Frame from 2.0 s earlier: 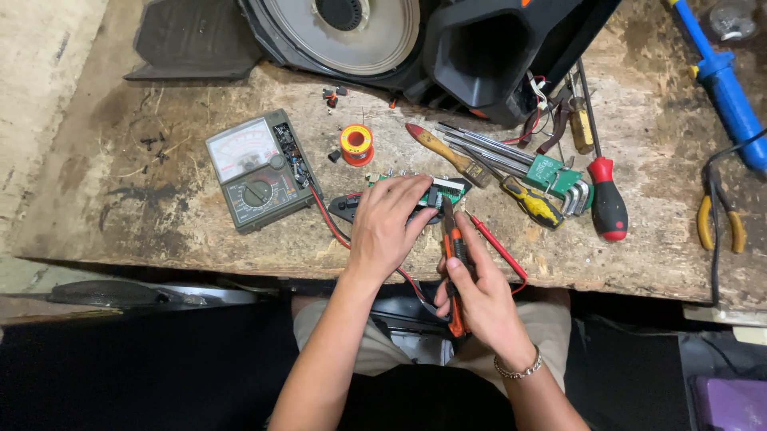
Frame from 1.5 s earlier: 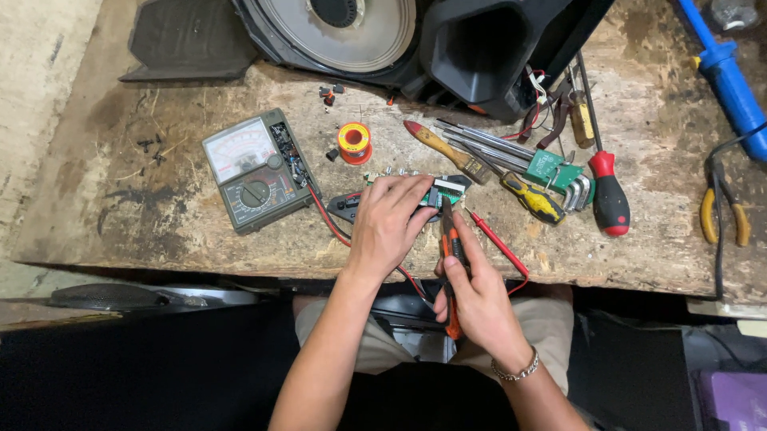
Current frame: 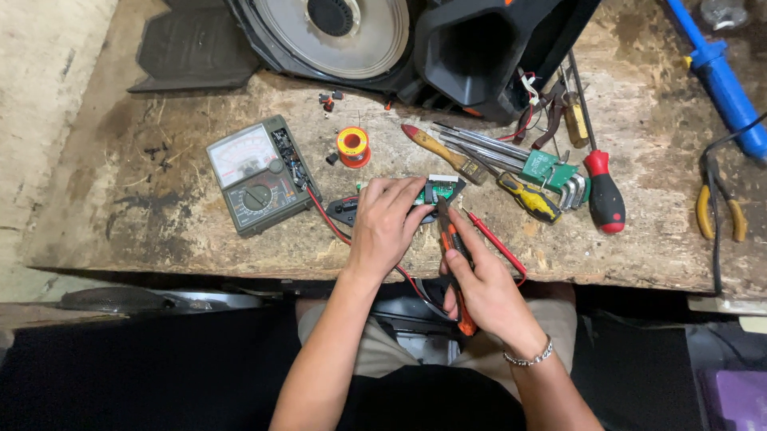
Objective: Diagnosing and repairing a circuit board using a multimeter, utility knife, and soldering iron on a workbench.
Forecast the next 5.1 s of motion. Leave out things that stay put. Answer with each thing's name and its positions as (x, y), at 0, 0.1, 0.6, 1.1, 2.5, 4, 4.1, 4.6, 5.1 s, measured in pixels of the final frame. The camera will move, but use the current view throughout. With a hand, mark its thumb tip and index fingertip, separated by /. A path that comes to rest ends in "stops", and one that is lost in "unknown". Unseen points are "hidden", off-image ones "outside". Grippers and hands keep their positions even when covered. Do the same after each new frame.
orange and black utility knife: (455, 266) (454, 265) (463, 259) (466, 251) (496, 204) (492, 176) (492, 174) (501, 185) (469, 258)
right hand: (455, 253)/(450, 210) (450, 253)/(445, 213) (459, 248)/(454, 205) (459, 250)/(450, 207) (488, 217)/(464, 201) (491, 187)/(459, 179) (491, 186)/(461, 182) (497, 195)/(466, 181) (464, 231)/(449, 191)

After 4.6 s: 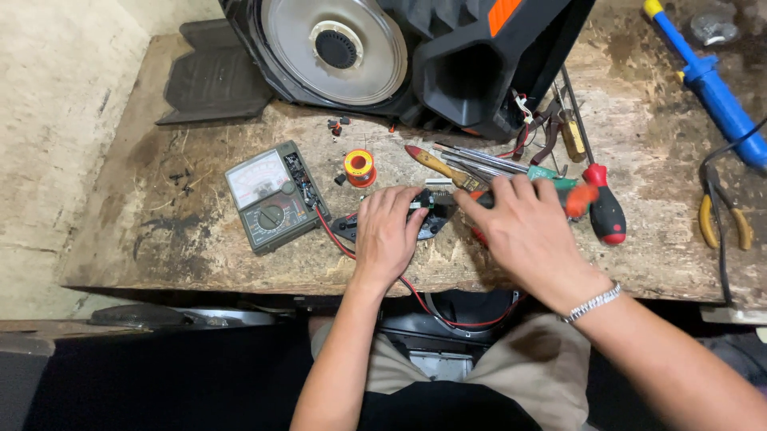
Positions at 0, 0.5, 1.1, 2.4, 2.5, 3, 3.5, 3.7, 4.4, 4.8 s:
orange and black utility knife: (494, 200) (467, 270) (449, 267) (459, 273) (453, 272) (452, 275) (453, 272) (455, 272) (459, 280) (474, 276)
right hand: (490, 209)/(461, 197) (461, 244)/(446, 206) (445, 251)/(439, 212) (453, 258)/(443, 216) (449, 257)/(444, 211) (449, 262)/(447, 213) (448, 270)/(446, 219) (449, 268)/(447, 218) (452, 261)/(450, 216) (468, 259)/(455, 220)

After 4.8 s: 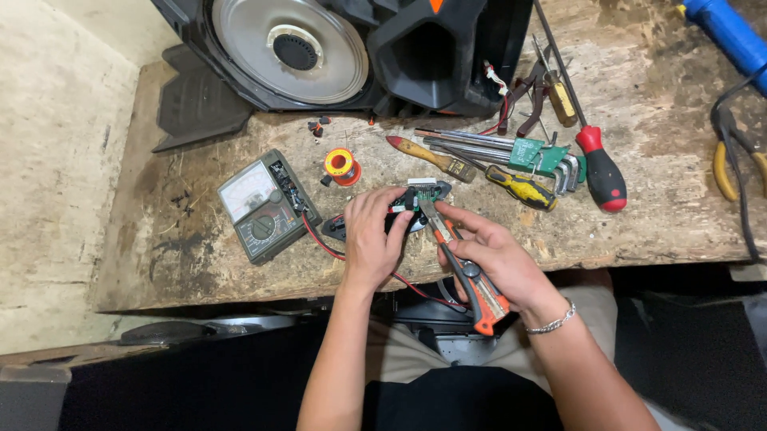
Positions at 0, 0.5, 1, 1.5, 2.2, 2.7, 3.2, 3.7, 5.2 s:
orange and black utility knife: (461, 265) (458, 271) (465, 262) (459, 270) (470, 249) (481, 218) (474, 213) (469, 208) (476, 180)
right hand: (452, 249)/(436, 209) (441, 251)/(432, 207) (452, 243)/(436, 208) (447, 249)/(434, 210) (459, 251)/(450, 209) (458, 226)/(446, 215) (456, 225)/(446, 216) (466, 211)/(443, 210) (455, 197)/(442, 196)

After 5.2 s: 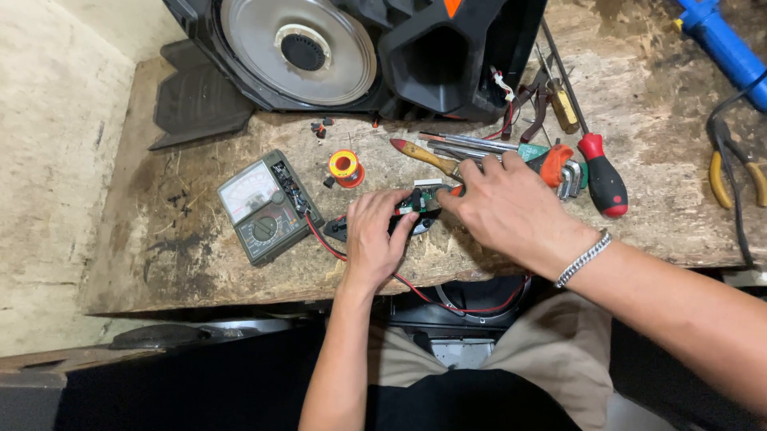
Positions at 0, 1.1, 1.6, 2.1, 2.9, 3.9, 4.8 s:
orange and black utility knife: (485, 182) (640, 90) (631, 97) stops
yellow-handled pliers: (735, 170) (735, 170) (725, 163) (716, 158) (430, 255) (433, 246) (432, 242)
green circuit board on black plastic panel: (398, 211) (395, 210) (396, 204) (386, 209) stops
left hand: (415, 215)/(409, 195) (405, 215)/(402, 193) (391, 211)/(385, 190) (394, 215)/(383, 195) (405, 220)/(392, 201) (408, 219)/(400, 201) (407, 216)/(400, 199)
right hand: (462, 198)/(448, 197) (611, 76)/(617, 60) (746, 159)/(764, 160) (755, 195)/(734, 150) (433, 244)/(423, 254) (435, 230)/(431, 251) (436, 228)/(432, 251)

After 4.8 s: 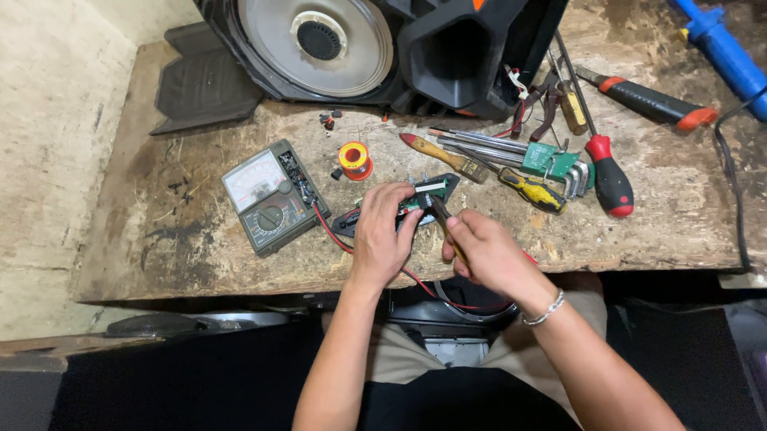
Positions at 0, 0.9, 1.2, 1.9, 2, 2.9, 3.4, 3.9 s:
yellow-handled pliers: (451, 233) (459, 217) (465, 234) (457, 227) (457, 227) (456, 231) (450, 244) (475, 240)
right hand: (450, 222)/(445, 245) (456, 220)/(446, 239) (463, 236)/(453, 248) (455, 225)/(455, 244) (454, 225)/(457, 244) (462, 226)/(455, 250) (449, 247)/(449, 249) (473, 237)/(465, 249)

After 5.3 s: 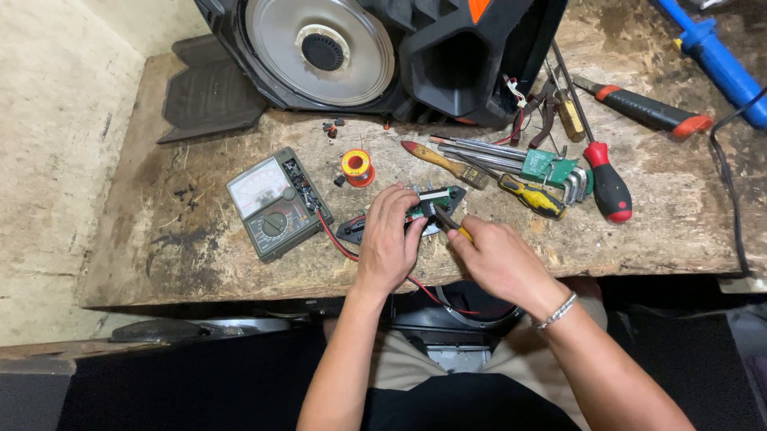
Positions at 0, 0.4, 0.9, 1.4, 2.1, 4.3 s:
yellow-handled pliers: (459, 230) (452, 231) (484, 219) (512, 215) (567, 178) (567, 178)
green circuit board on black plastic panel: (407, 212) (408, 211) (409, 211) (409, 210) (404, 214) (392, 225)
red multimeter probe: (503, 235) (503, 235) (503, 235) (503, 235) (471, 251) (472, 311)
left hand: (427, 216)/(419, 198) (428, 214)/(420, 196) (426, 215)/(420, 196) (415, 212)/(412, 192) (418, 217)/(415, 201) (317, 429)/(340, 429)
right hand: (452, 234)/(465, 252) (447, 237)/(461, 250) (480, 223)/(486, 232) (502, 225)/(501, 217) (486, 244)/(497, 235) (531, 289)/(521, 283)

